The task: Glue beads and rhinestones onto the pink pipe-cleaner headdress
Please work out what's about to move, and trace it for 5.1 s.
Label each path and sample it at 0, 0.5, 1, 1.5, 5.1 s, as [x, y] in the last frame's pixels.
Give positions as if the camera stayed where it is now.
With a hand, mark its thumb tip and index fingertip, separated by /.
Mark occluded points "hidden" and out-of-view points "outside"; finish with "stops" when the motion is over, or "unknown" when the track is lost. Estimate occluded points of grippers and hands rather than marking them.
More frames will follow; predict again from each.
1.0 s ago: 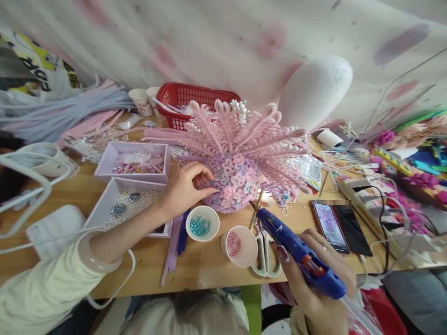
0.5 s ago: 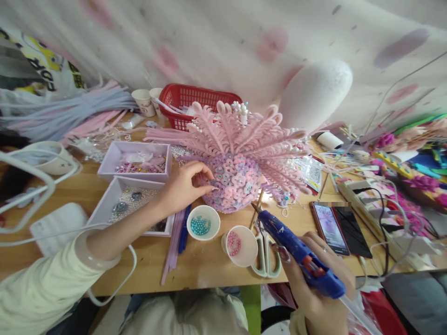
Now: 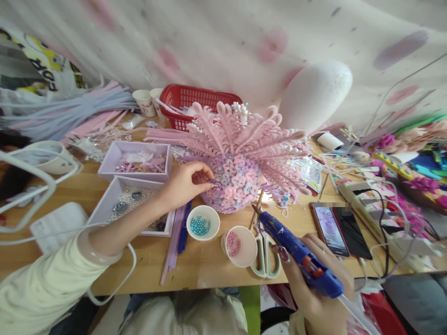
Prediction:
blue hot glue gun: [299, 252] [298, 252] [293, 255] [276, 236] hidden
left hand: [211, 184]/[211, 181] [210, 183]/[208, 180] [188, 213]/[184, 209] [91, 152]/[93, 168] [131, 197]/[150, 199]
right hand: [280, 248]/[285, 257] [280, 246]/[284, 255] [274, 249]/[274, 257] [260, 234]/[265, 246] unknown

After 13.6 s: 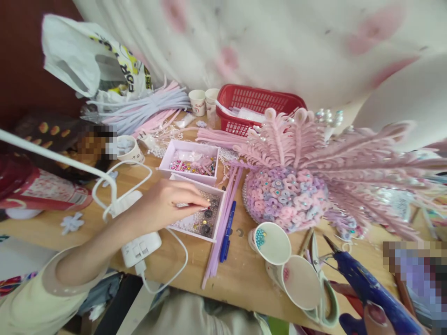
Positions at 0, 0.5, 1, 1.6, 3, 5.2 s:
blue hot glue gun: hidden [385, 318] [389, 315] [389, 315] [388, 314] [369, 297]
small pearl bead: [209, 201] [269, 224] [290, 220] hidden hidden hidden
left hand: [200, 203]/[210, 207] [263, 221]/[266, 226] [285, 214]/[289, 219] [278, 208]/[290, 201] [283, 210]/[285, 197] [217, 152]/[213, 138]

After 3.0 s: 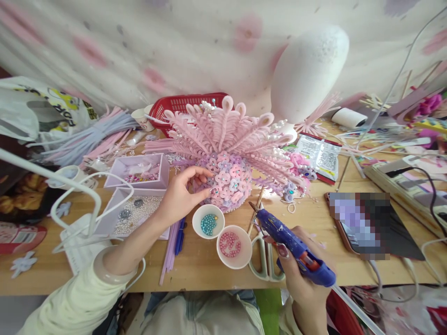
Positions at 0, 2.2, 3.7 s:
blue hot glue gun: [292, 246] [285, 238] [261, 195]
left hand: [211, 189]/[211, 178] [131, 156]/[132, 145] [178, 180]/[192, 159]
right hand: [275, 242]/[272, 244] [275, 238]/[269, 245] [265, 189]/[254, 188]

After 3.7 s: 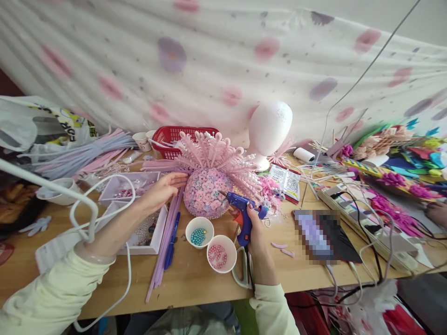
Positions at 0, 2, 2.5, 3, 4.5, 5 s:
blue hot glue gun: [243, 208] hidden [262, 232] [249, 232] [249, 230] [259, 234]
left hand: [175, 194]/[188, 177] [136, 214]/[140, 218] [142, 230]/[147, 235] [139, 226]/[140, 233] [207, 204]/[210, 207] [214, 203]/[213, 204]

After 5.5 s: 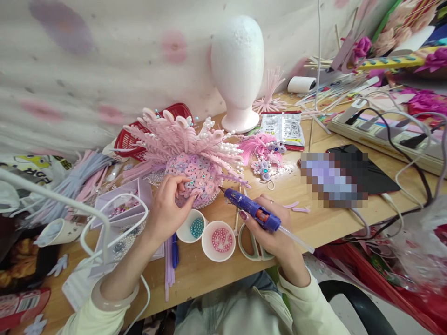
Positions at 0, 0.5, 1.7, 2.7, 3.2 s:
blue hot glue gun: [251, 208] [250, 212] [242, 212] [211, 206] [210, 205]
left hand: [190, 191]/[189, 182] [178, 198]/[176, 201] [92, 218]/[78, 206] [87, 229]/[89, 211] [86, 229]/[84, 218]
right hand: [241, 211]/[253, 220] [237, 214]/[247, 224] [229, 215]/[236, 222] [202, 210]/[215, 214] [200, 208]/[213, 214]

